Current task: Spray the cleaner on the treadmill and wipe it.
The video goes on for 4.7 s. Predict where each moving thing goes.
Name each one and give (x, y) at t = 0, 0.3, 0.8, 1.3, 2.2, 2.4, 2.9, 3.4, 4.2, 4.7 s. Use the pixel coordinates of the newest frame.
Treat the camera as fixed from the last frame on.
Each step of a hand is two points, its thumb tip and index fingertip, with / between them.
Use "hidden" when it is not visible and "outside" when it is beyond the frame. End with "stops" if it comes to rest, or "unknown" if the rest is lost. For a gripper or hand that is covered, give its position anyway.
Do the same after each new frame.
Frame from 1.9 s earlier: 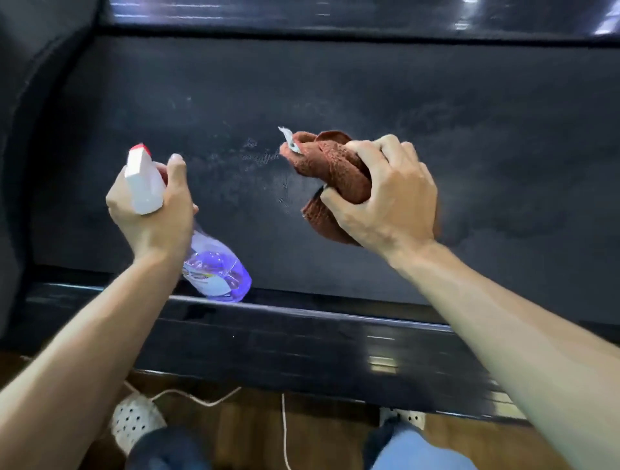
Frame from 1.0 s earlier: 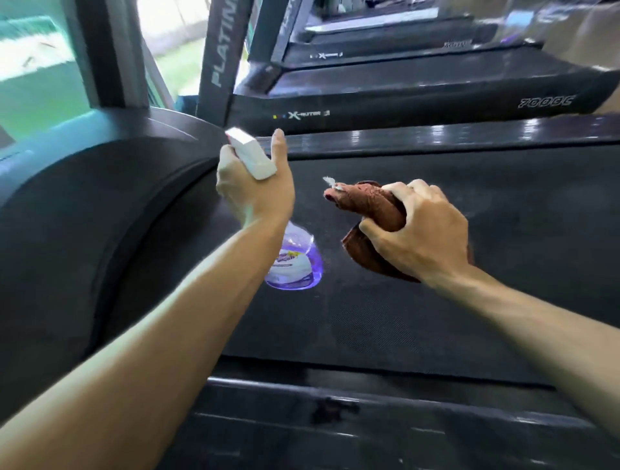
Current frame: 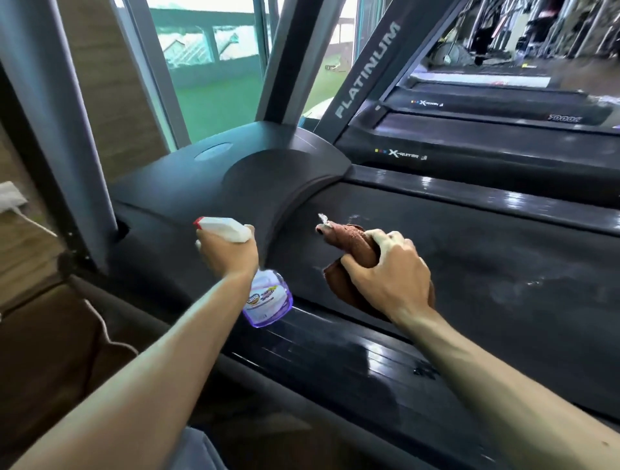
brown cleaning cloth: (360, 264) (344, 266) (344, 265) (361, 265) (563, 289) (494, 304) (462, 328) (447, 326) (441, 296) (445, 294)
left hand: (247, 226)/(231, 235) (243, 228)/(221, 236) (245, 242)/(226, 244) (267, 233)/(193, 234) (442, 258)/(404, 201) (427, 276)/(405, 239) (360, 304)/(350, 277) (357, 306)/(355, 281) stops
right hand: (345, 253)/(358, 237) (329, 259)/(344, 242) (328, 257)/(344, 242) (347, 255)/(361, 242) (534, 267)/(559, 255) (472, 280)/(496, 270) (428, 311)/(442, 292) (417, 308)/(429, 292) (411, 281)/(428, 269) (414, 278)/(432, 268)

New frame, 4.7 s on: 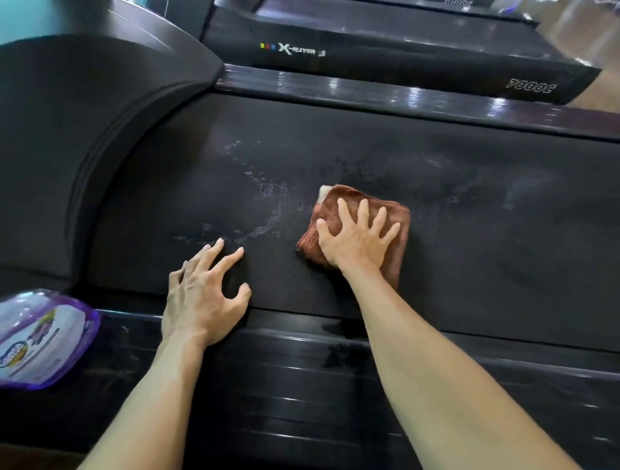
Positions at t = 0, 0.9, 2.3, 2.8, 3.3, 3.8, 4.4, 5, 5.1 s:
brown cleaning cloth: (358, 235) (363, 238) (313, 246) (305, 245) (323, 245) (345, 232) (354, 243) (389, 256) (412, 245)
right hand: (320, 223)/(341, 203) (331, 223)/(357, 206) (270, 247)/(266, 225) (261, 244)/(260, 219) (275, 241)/(292, 206) (306, 228)/(323, 197) (318, 242)/(328, 210) (353, 255)/(364, 223) (374, 228)/(405, 215)

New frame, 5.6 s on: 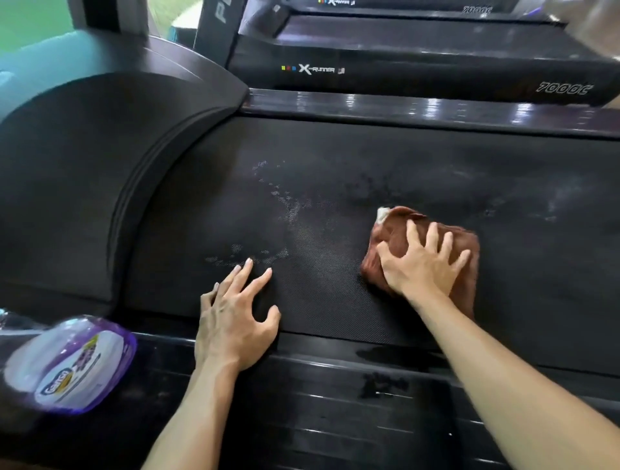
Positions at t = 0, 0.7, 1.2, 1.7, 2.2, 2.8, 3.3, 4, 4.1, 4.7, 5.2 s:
brown cleaning cloth: (423, 260) (379, 233) (383, 245) (367, 260) (369, 258) (372, 260) (346, 300) (337, 288) (336, 284) (307, 262) (296, 250)
left hand: (276, 304)/(269, 265) (275, 304)/(269, 266) (274, 304)/(268, 266) (275, 305)/(269, 265) (275, 305)/(267, 264) (274, 306)/(267, 266) (257, 303)/(266, 263) (251, 303)/(244, 251) (250, 300)/(245, 251) (277, 266)/(278, 234) (327, 242)/(327, 210)
right hand: (383, 245)/(412, 226) (344, 220)/(364, 201) (350, 231)/(369, 213) (334, 248)/(348, 226) (333, 251)/(340, 228) (331, 254)/(340, 230) (304, 287)/(317, 256) (295, 273)/(308, 243) (294, 270)/(309, 241) (361, 240)/(361, 220) (360, 244)/(360, 220)

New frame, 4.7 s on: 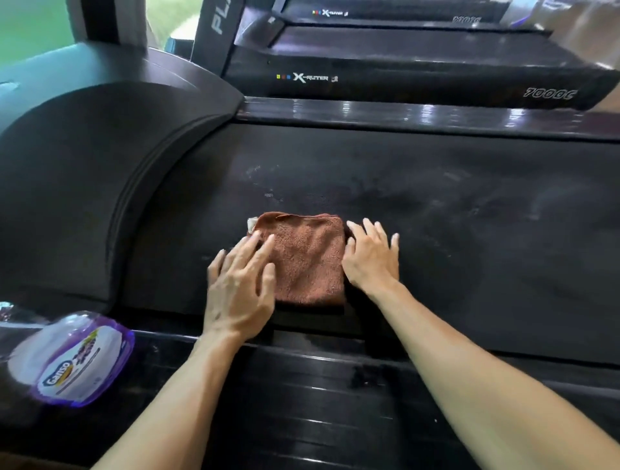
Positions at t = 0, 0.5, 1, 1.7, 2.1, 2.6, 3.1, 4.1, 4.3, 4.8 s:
brown cleaning cloth: (298, 260) (289, 250) (265, 275) (271, 264) (235, 266) (198, 249) (196, 244) (265, 286) (269, 288) (273, 287)
left hand: (269, 264)/(271, 234) (319, 242)/(319, 211) (299, 267)/(300, 232) (307, 255)/(301, 224) (269, 252)/(257, 224) (227, 236)/(212, 214) (225, 230)/(211, 209) (298, 273)/(280, 242) (304, 283)/(277, 249) (270, 275)/(249, 246)

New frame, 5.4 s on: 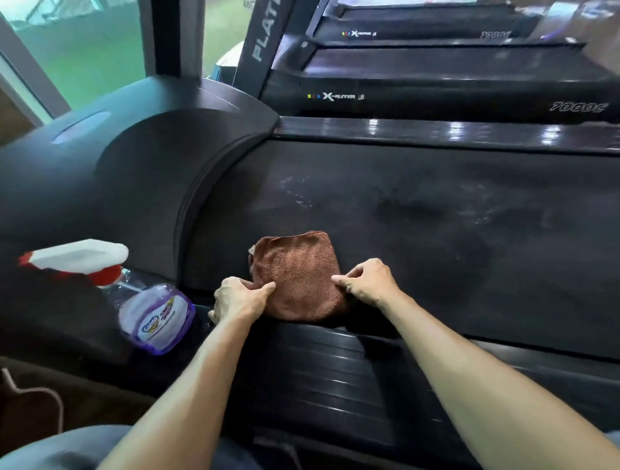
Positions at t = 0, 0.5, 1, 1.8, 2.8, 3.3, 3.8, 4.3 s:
brown cleaning cloth: (296, 276) (299, 289) (303, 292) (313, 241) (320, 211) (315, 214) (287, 214) (243, 209)
left hand: (277, 281)/(256, 288) (264, 305)/(249, 317) (273, 275)/(256, 283) (333, 239)/(330, 215) (357, 220)/(340, 192) (352, 223)/(334, 195) (324, 221)/(301, 197) (276, 209)/(250, 192)
right hand: (328, 277)/(342, 286) (349, 305)/(355, 311) (328, 267)/(346, 273) (371, 212)/(371, 216) (368, 224)/(380, 206) stops

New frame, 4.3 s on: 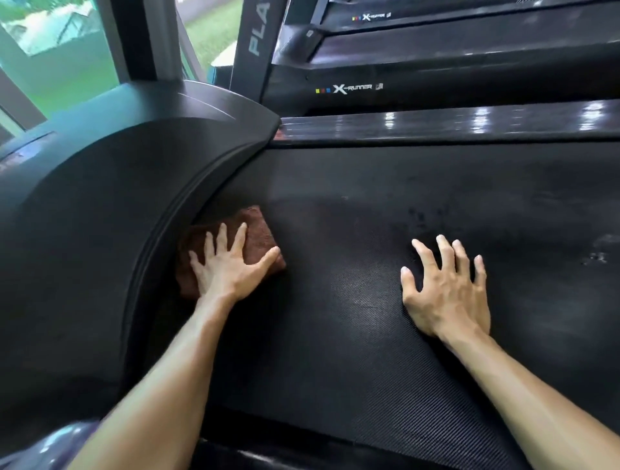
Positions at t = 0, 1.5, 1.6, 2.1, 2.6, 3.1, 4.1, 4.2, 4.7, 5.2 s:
brown cleaning cloth: (229, 252) (317, 238) (334, 242) (297, 234) (298, 194) (329, 213) (354, 229) (347, 231) (347, 231) (445, 243)
left hand: (274, 250)/(240, 226) (358, 241)/(346, 213) (377, 245)/(367, 215) (337, 236)/(326, 211) (332, 195)/(321, 177) (365, 215)/(354, 192) (339, 222)/(324, 197) (294, 231)/(281, 213) (279, 251)/(273, 222) (280, 250)/(274, 222)
right hand: (407, 268)/(421, 237) (409, 267)/(421, 237) (408, 268)/(420, 237) (409, 266)/(419, 237) (408, 266)/(420, 237) (408, 267)/(419, 239) (410, 269)/(422, 237) (410, 269)/(422, 237) (371, 233)/(391, 211) (392, 236)/(430, 205)

